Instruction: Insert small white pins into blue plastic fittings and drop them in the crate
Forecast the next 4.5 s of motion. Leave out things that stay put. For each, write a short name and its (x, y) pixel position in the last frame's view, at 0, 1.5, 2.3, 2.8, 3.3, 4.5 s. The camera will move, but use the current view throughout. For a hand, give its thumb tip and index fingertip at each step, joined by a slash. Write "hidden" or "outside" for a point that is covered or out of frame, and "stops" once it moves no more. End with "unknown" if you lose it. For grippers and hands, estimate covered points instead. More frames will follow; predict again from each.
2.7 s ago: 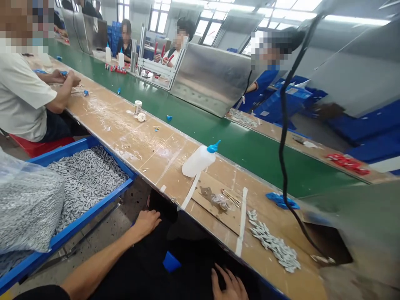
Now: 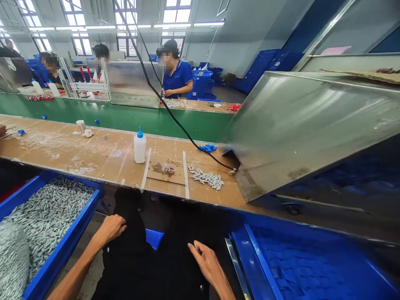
small white pin: hidden (220, 174) (229, 178) (232, 176) (231, 176) (174, 164)
left hand: (125, 227)/(121, 228) (161, 241)/(157, 239) (156, 262)/(153, 253) unknown
right hand: (190, 241)/(201, 254) (221, 173)/(219, 175) (231, 174)/(233, 175) (233, 174)/(236, 174) (233, 174)/(236, 175) (176, 163)/(176, 163)

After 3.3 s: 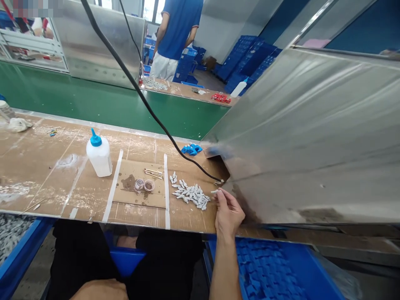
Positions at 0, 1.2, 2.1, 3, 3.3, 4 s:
small white pin: (216, 192) (147, 186) (140, 185) (143, 186) (144, 189) (128, 213)
blue plastic fitting: hidden (127, 251) (118, 232) (124, 219) (120, 213) (121, 218)
left hand: outside (128, 252)/(129, 243) (123, 234)/(122, 225) (127, 221)/(130, 213) (124, 213)/(129, 206) (121, 215)/(130, 214)
right hand: (219, 191)/(220, 188) (151, 186)/(151, 184) (144, 183)/(143, 181) (146, 186)/(146, 183) (148, 190)/(149, 186) (132, 212)/(131, 209)

